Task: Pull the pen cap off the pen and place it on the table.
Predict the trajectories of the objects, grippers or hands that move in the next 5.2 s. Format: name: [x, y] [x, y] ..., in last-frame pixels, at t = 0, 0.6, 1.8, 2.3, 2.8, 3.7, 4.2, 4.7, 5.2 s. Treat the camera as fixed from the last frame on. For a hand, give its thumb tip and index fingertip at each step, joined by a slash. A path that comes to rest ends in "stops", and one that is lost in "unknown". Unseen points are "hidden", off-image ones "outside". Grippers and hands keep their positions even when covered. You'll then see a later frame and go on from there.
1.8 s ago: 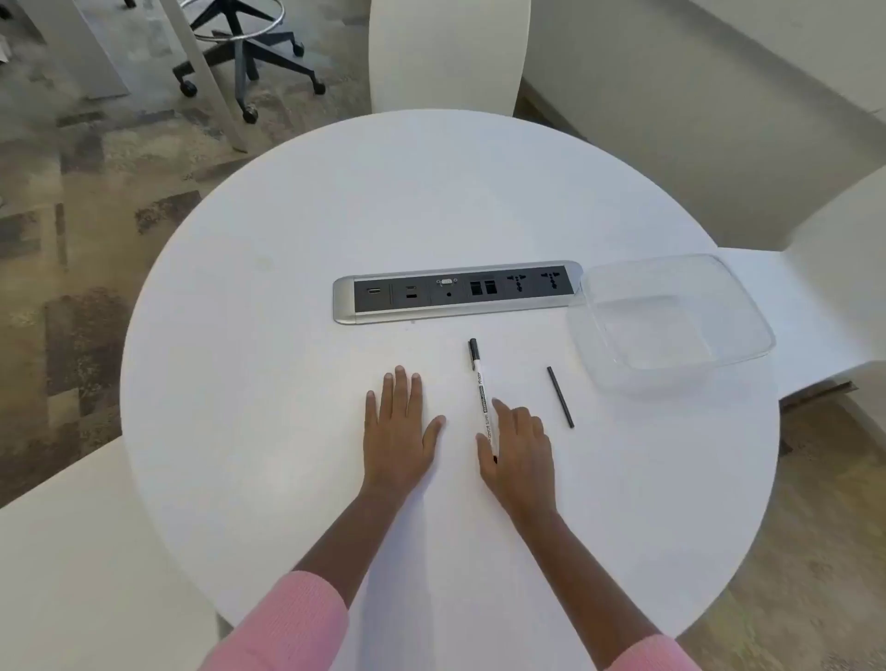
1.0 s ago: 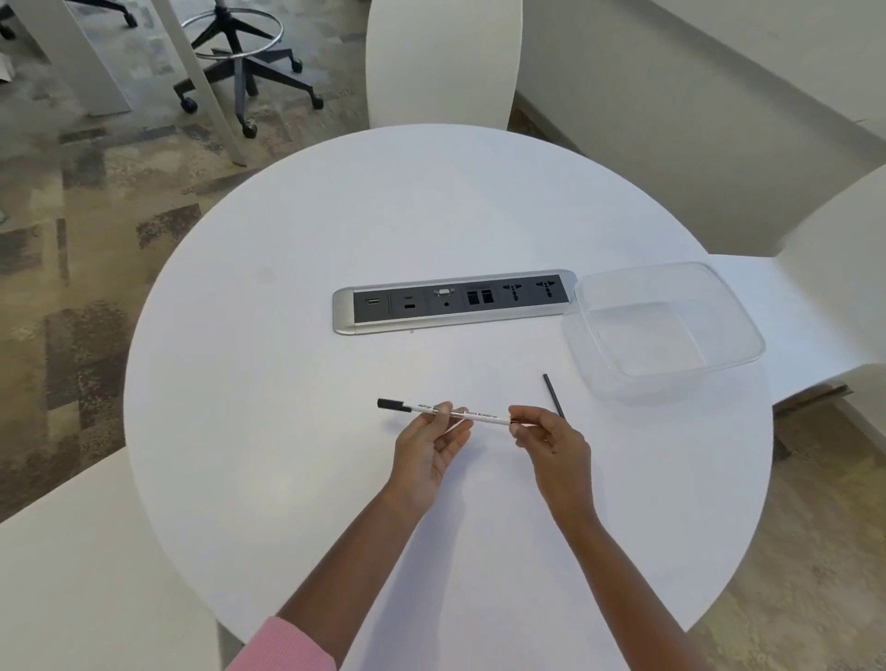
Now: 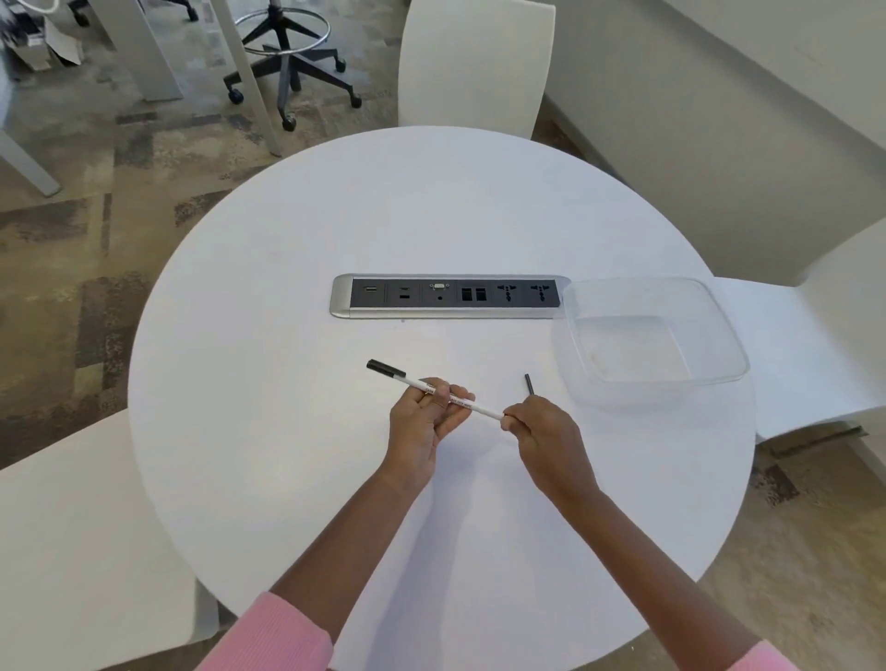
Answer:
right hand: [514, 417]/[507, 427] [506, 411]/[502, 408] [506, 417]/[499, 432] [517, 441]/[517, 444] [512, 424]/[506, 442] [521, 396]/[518, 407] [514, 399]/[505, 388] [522, 398]/[520, 400] [514, 411]/[514, 431]

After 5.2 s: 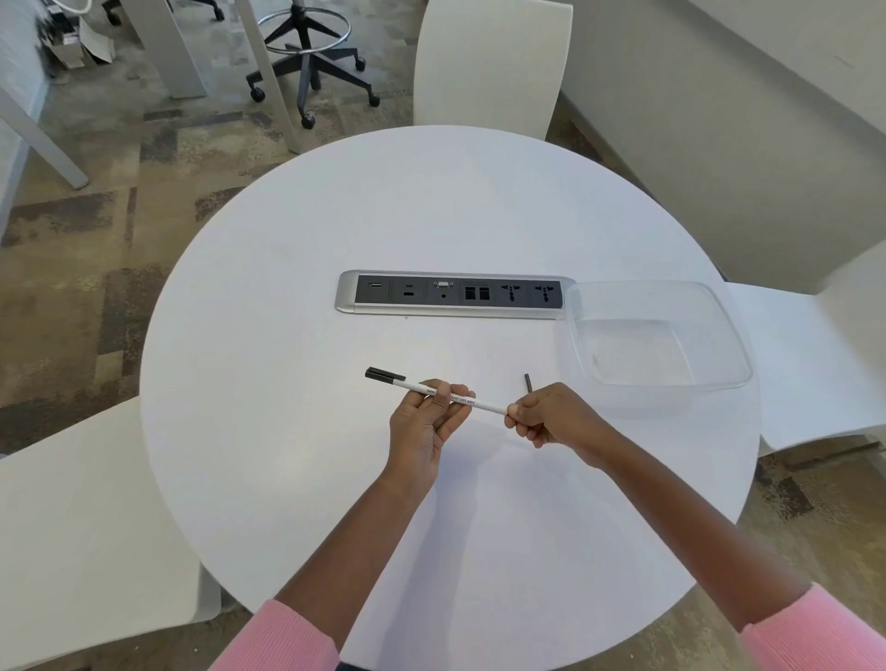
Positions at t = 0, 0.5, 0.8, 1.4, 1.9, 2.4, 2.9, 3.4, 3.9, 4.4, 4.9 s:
right hand: [509, 410]/[507, 429] [514, 404]/[516, 404] [517, 408]/[516, 412] [509, 399]/[503, 415] [522, 388]/[514, 381] [519, 391]/[508, 392] [520, 387]/[513, 385] [512, 398]/[501, 409] [518, 392]/[506, 388] [512, 398]/[505, 384] [506, 399]/[502, 386]

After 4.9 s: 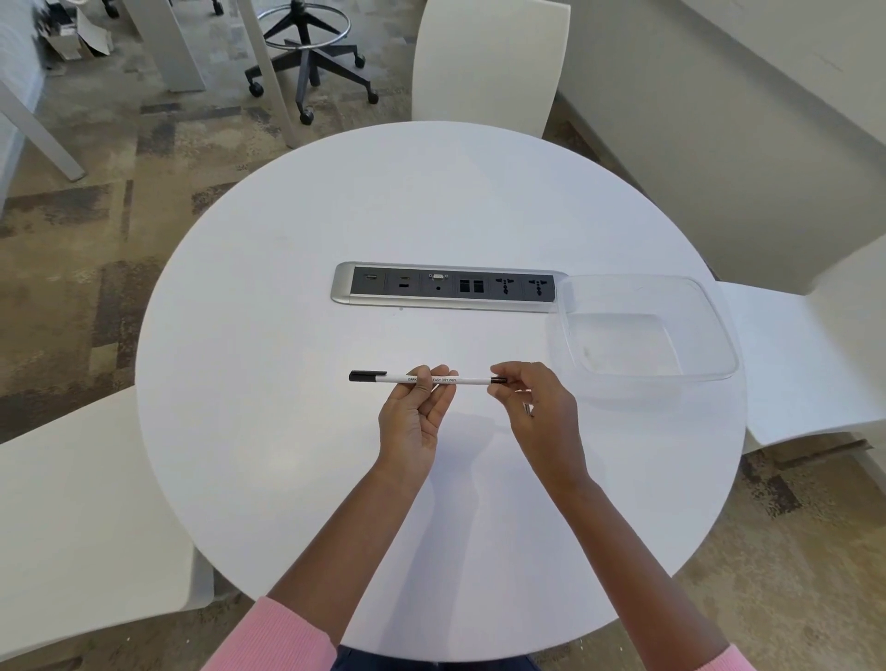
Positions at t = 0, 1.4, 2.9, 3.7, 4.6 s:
white pen with black cap: [425, 379] [422, 379] [417, 374] [403, 377] [414, 367]
left hand: [430, 370]/[434, 369] [427, 372]/[432, 370] [422, 366]/[426, 365] [451, 376]/[455, 364] [460, 369]/[463, 363]
right hand: [497, 386]/[493, 373] [495, 383]/[488, 374] [498, 381]/[488, 381] [479, 387]/[470, 377] [493, 382]/[489, 381]

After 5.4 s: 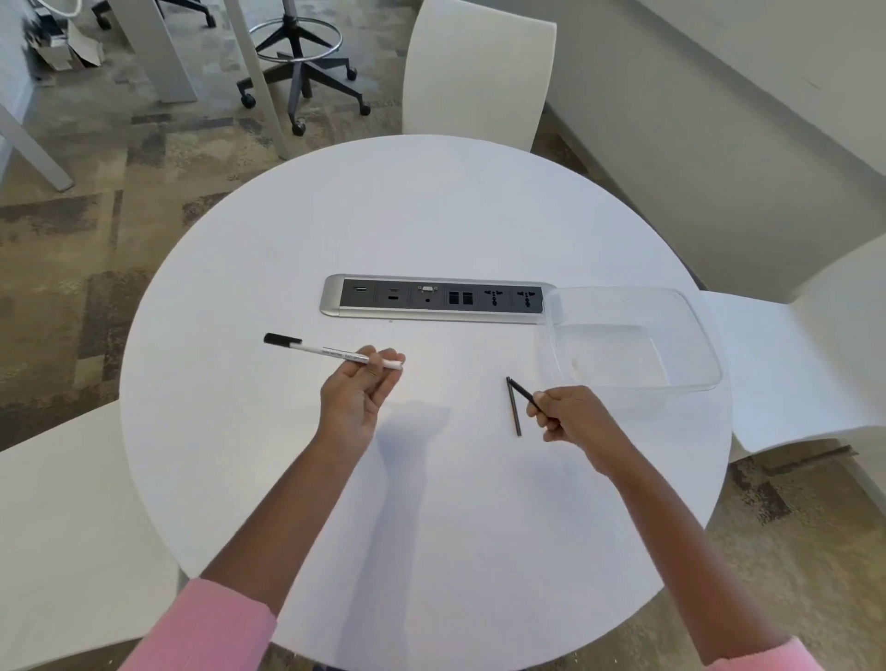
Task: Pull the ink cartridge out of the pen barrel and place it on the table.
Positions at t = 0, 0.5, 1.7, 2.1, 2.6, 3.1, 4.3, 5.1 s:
white pen with black cap: [334, 353] [365, 370] [415, 388] [444, 391] [472, 382] [459, 393] [468, 390] [468, 399]
short black pen end cap: [522, 392] [489, 399] hidden hidden hidden hidden hidden hidden
left hand: [378, 355]/[377, 351] [407, 373]/[407, 370] [433, 403]/[451, 410] [447, 413]/[463, 430] [402, 420]/[403, 396] [401, 434]/[393, 404] [397, 424]/[387, 384] [396, 424]/[387, 387]
right hand: [536, 394]/[529, 418] [499, 407]/[498, 412] [454, 385]/[430, 411] [440, 399]/[441, 416] [465, 390]/[459, 393] [460, 403]/[455, 409] [469, 400]/[463, 405] [470, 412]/[467, 408]

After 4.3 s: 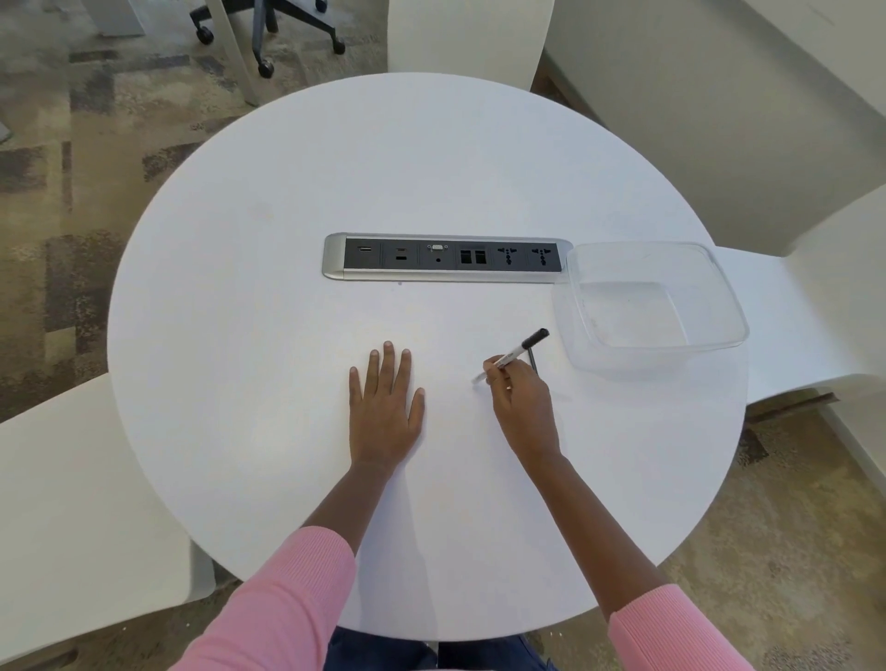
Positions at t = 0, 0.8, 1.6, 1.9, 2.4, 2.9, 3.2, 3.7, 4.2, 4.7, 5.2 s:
white pen with black cap: [509, 357] [508, 367] [534, 293] [510, 339] [493, 369] [474, 361] [484, 362] stops
blue ink cartridge: hidden hidden [477, 365] [464, 350] [464, 350] [464, 350] [464, 350] [464, 350] [431, 324] [477, 333] [610, 311]
left hand: [415, 392]/[401, 351] [414, 392]/[401, 353] [414, 395]/[401, 355] [414, 395]/[401, 355] [415, 393]/[401, 354] [415, 395]/[401, 357] [415, 396]/[401, 359] [415, 393]/[401, 358] [415, 395]/[402, 360] [414, 394]/[401, 359] [434, 386]/[420, 356]
right hand: [494, 365]/[487, 371] [495, 377]/[489, 373] [511, 307]/[503, 322] [501, 358]/[507, 356] [491, 378]/[501, 367] [475, 371]/[476, 349] [483, 373]/[486, 347] [468, 357]/[471, 338] [454, 351]/[446, 348] [485, 355]/[482, 339] [603, 330]/[593, 317]

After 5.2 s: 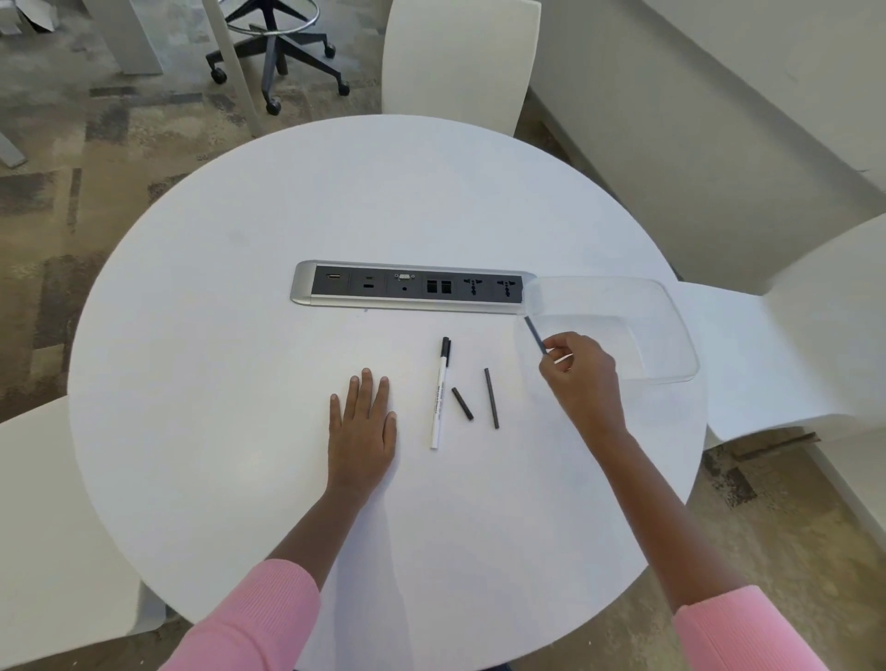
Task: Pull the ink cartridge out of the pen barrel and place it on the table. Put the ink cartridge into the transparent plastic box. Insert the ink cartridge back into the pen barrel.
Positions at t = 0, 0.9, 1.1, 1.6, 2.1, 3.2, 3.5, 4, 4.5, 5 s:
white pen with black cap: [440, 393] [440, 393] [440, 393] [440, 393] [440, 393] [393, 373] [385, 374] [382, 376] [393, 377] [392, 380]
blue ink cartridge: [540, 342] [572, 357] stops
black ink cartridge: [491, 398] [491, 398] [491, 398] [491, 398] [491, 398] [491, 398] [491, 398] [485, 377] [484, 353] [483, 353]
left hand: [388, 412]/[380, 382] [404, 411]/[392, 376] [401, 410]/[391, 374] [400, 411]/[393, 374] [398, 412]/[394, 372] [403, 368]/[412, 374] [401, 369]/[403, 373] [398, 367]/[399, 369] [407, 365]/[409, 369] [410, 367]/[410, 370]
right hand: [552, 360]/[543, 348] [583, 357]/[578, 349] [582, 345]/[577, 337] [526, 321]/[511, 317] [430, 410]/[442, 405] [469, 387]/[461, 391] [493, 405]/[499, 388] [483, 390]/[474, 382] [477, 356]/[469, 351] [471, 356]/[464, 352]

